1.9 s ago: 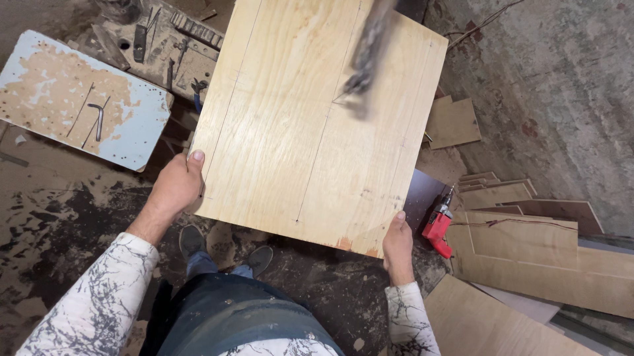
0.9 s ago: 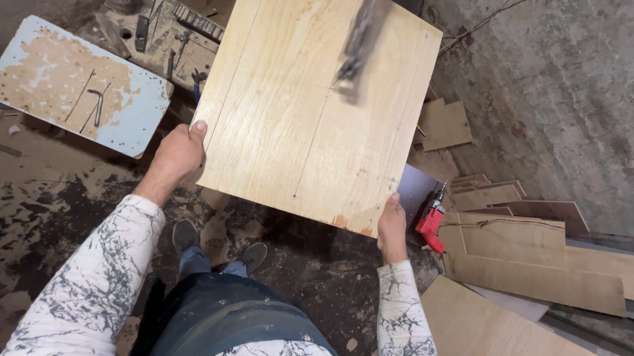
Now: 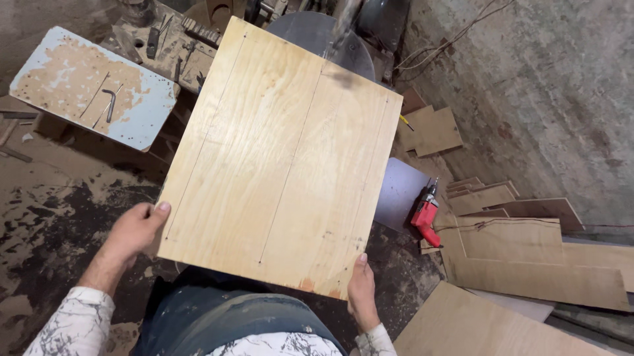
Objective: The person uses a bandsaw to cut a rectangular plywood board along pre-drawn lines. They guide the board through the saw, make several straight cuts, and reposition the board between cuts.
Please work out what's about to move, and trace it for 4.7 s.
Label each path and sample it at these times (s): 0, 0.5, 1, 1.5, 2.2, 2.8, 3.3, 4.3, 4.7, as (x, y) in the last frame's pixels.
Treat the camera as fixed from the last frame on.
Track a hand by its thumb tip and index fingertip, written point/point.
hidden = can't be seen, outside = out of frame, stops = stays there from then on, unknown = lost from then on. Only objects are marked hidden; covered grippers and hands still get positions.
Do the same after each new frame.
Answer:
rectangular plywood board with pencil lines: (289, 158) (270, 169) (214, 170) (183, 179) (171, 161) (152, 171) (162, 176) (181, 166) (180, 167)
left hand: (165, 206)/(162, 221) (198, 263)/(204, 271) (150, 260)/(155, 258) (97, 250)/(100, 265) (53, 210)/(55, 223) (47, 205)/(53, 203) (52, 205)/(56, 209) (67, 190)/(79, 197) (46, 182)/(68, 196)
right hand: (364, 259)/(345, 255) (337, 264)/(314, 262) (346, 239)/(347, 241) (381, 177)/(386, 157) (334, 77)/(338, 77) (309, 125)/(303, 127) (304, 97)/(348, 88) (372, 125)/(349, 125) (348, 136)/(324, 152)

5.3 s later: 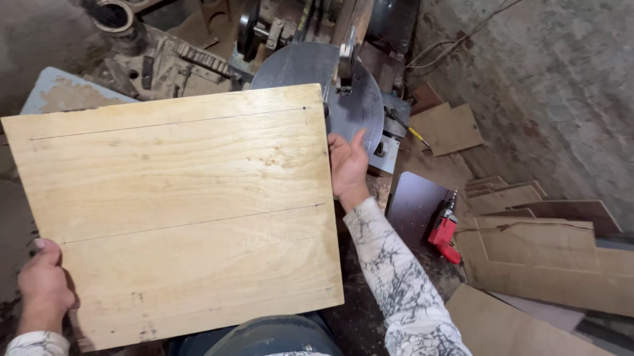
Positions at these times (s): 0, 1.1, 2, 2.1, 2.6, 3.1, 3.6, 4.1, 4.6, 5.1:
rectangular plywood board with pencil lines: (186, 213) (196, 225) (198, 225) (197, 225) (196, 223) (196, 222) (187, 224) (181, 226) (178, 222) (180, 219)
left hand: (42, 240)/(60, 258) (57, 246)/(73, 254) (55, 247)/(75, 255) (56, 248)/(75, 257) (58, 242)/(75, 259) (232, 146)/(222, 140) (302, 130)/(298, 111) (298, 122)/(292, 105) (298, 120)/(296, 95) (300, 118)/(300, 105)
right hand: (365, 131)/(325, 144) (311, 139)/(300, 113) (310, 132)/(299, 117) (309, 124)/(303, 119) (305, 117)/(321, 117) (307, 116)/(322, 116) (337, 83)/(337, 81) (311, 127)/(305, 115) (302, 70)/(334, 60) (302, 77)/(320, 65)

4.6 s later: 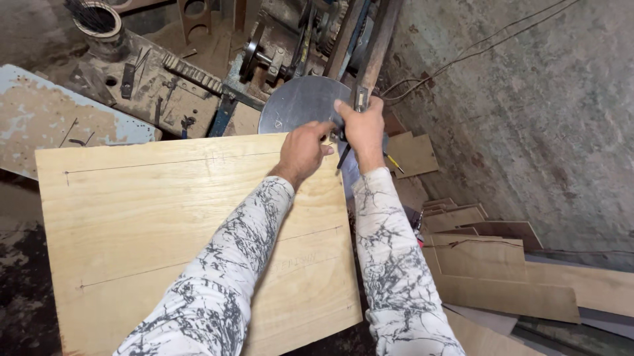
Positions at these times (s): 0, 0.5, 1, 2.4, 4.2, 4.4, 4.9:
rectangular plywood board with pencil lines: (201, 252) (200, 247) (201, 247) (204, 246) (261, 228) (302, 231) (343, 230)
left hand: (334, 151)/(335, 127) (334, 149)/(333, 135) (334, 151)/(333, 141) (339, 154)/(336, 123) (157, 316)/(174, 322) (220, 319)/(239, 322) (242, 277)/(230, 269)
right hand: (343, 102)/(373, 95) (343, 110)/(361, 99) (346, 110)/(363, 104) (340, 153)/(357, 161) (380, 300)/(367, 304) outside (390, 329)/(378, 325)

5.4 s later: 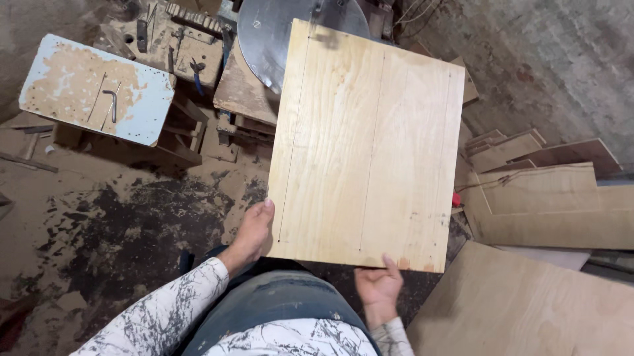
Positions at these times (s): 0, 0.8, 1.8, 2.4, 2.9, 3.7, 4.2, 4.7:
rectangular plywood board with pencil lines: (369, 148) (376, 142) (377, 141) (377, 140) (378, 139) (374, 139) (367, 146) (369, 141)
left hand: (268, 202)/(281, 207) (301, 113)/(307, 57) (296, 121)/(310, 56) (295, 122)/(308, 56) (297, 121)/(307, 57) (295, 117)/(306, 58) stops
right hand: (389, 256)/(385, 244) (375, 255)/(380, 246) (371, 256)/(374, 246) (375, 254)/(380, 244) (377, 254)/(381, 244) (374, 255)/(378, 246) (365, 261)/(368, 250) (372, 260)/(376, 250)

